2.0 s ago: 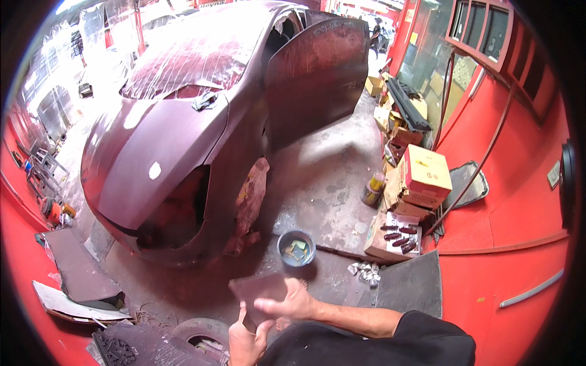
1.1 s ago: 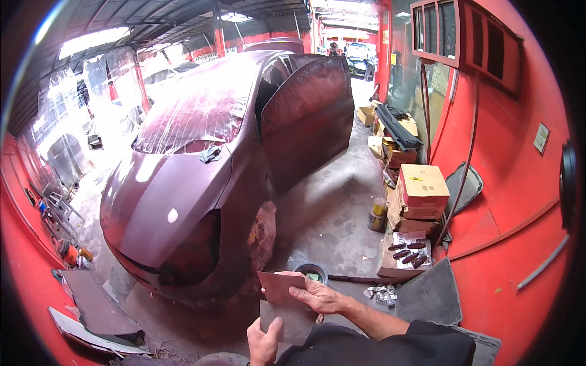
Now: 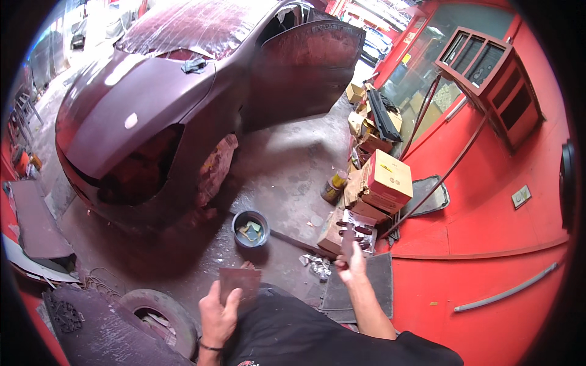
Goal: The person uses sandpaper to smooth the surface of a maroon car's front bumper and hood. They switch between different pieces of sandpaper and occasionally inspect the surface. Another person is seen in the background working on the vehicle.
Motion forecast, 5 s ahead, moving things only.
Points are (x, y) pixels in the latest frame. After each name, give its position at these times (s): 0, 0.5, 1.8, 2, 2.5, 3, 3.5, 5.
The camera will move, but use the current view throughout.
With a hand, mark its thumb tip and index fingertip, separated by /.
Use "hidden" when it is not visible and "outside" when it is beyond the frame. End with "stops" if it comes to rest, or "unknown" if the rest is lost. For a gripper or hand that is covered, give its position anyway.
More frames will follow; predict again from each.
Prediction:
thin gray rectangular sheet, mottled: (240, 285) (206, 301) (241, 282) (246, 282) (246, 280) (223, 274) (213, 223) (66, 167)
thin gray rectangular sheet, smooth: (348, 242) (254, 292) (227, 309) (229, 310) (229, 309) (204, 296) (176, 276) (60, 194)
left hand: (239, 290)/(234, 286) (206, 308)/(184, 300) (221, 319)/(233, 309) (226, 319)/(238, 309) (227, 318)/(236, 309) (197, 314)/(201, 304) (184, 284)/(178, 281) (55, 200)/(69, 190)
right hand: (354, 240)/(345, 243) (254, 271)/(248, 281) (247, 298)/(244, 303) (249, 297)/(244, 301) (248, 298)/(244, 301) (233, 279)/(226, 276) (211, 213)/(203, 211) (59, 172)/(66, 168)

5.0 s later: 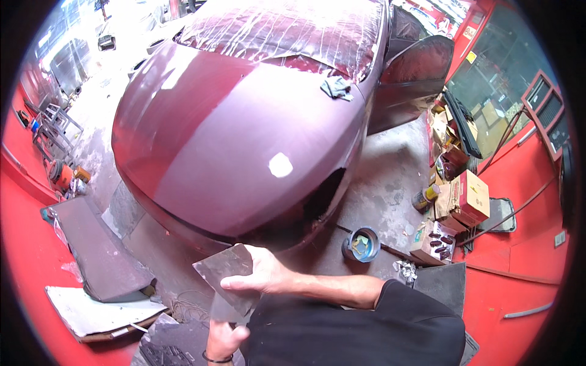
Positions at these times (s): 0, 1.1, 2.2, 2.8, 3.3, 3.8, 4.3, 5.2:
thin gray rectangular sheet, mottled: (228, 275) (330, 265) (396, 325) (438, 344) (368, 313) (402, 290) (340, 282) (328, 289)
thin gray rectangular sheet, smooth: (229, 309) (282, 260) (375, 317) (395, 340) (404, 266) (387, 274) (318, 284) (279, 275)
left hand: (236, 327)/(233, 294) (260, 274)/(276, 252) (386, 314)/(382, 306) (403, 335)/(398, 330) (401, 265)/(402, 259) (380, 275)/(388, 265) (318, 291)/(328, 272) (277, 283)/(287, 272)
right hand: (225, 291)/(222, 272) (324, 261)/(346, 252) (400, 330)/(405, 314) (438, 349)/(437, 346) (382, 316)/(374, 309) (403, 292)/(406, 284) (329, 285)/(337, 272) (326, 292)/(332, 280)

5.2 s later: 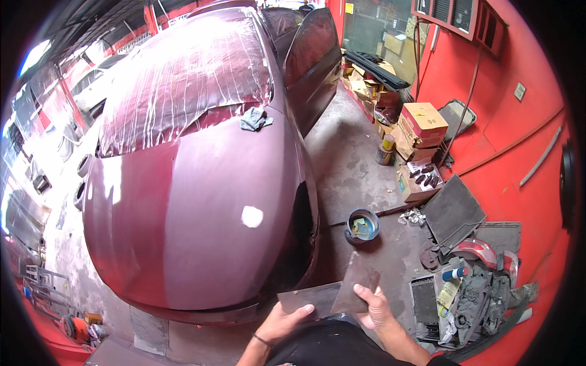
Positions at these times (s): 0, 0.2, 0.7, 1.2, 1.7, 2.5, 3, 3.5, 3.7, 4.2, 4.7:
thin gray rectangular sheet, mottled: (356, 285) (388, 285) (431, 282) (431, 241) (376, 272) (347, 317) (384, 279) (428, 262) (440, 253) (458, 237) (460, 203)
thin gray rectangular sheet, smooth: (310, 301) (346, 290) (420, 282) (402, 291) (357, 292) (304, 286) (363, 283) (414, 263) (427, 252) (447, 233) (450, 199)
left hand: (313, 308)/(315, 294) (349, 298)/(355, 281) (420, 288)/(430, 268) (403, 292)/(401, 292) (351, 279)/(356, 283) (301, 290)/(301, 280) (306, 312)/(303, 300) (329, 307)/(327, 313) (364, 294)/(354, 295) (426, 236)/(412, 244) (427, 201)/(417, 213)
right hand: (357, 288)/(355, 276) (388, 284)/(393, 273) (427, 283)/(433, 273) (435, 243)/(432, 233) (384, 277)/(374, 270) (355, 301)/(350, 297) (393, 272)/(389, 263) (438, 257)/(433, 256) (449, 248)/(444, 249) (463, 233)/(462, 232) (468, 198)/(465, 200)

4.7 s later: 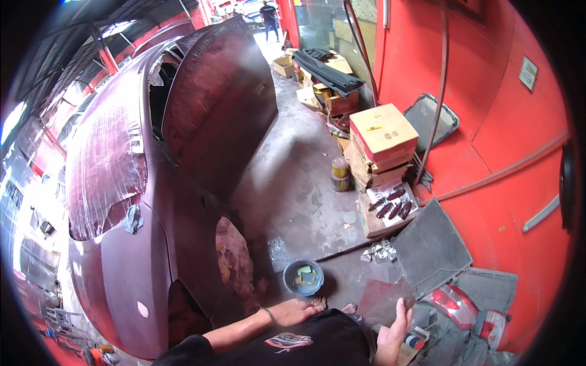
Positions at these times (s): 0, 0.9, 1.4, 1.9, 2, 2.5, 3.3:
thin gray rectangular sheet, mottled: (390, 305) (385, 192) (366, 195) (309, 254) (296, 287) outside outside
thin gray rectangular sheet, smooth: (373, 297) (365, 198) (346, 205) (299, 286) (291, 322) outside outside
left hand: (319, 311)/(313, 315) (335, 274)/(333, 270) (337, 281)/(334, 281) (326, 297)/(309, 286) (309, 315)/(307, 309) outside outside
right hand: (403, 301)/(405, 294) (387, 184)/(384, 180) (366, 187)/(362, 185) (306, 246)/(297, 243) (292, 282)/(282, 278) outside/(290, 365) (170, 302)/(156, 291)

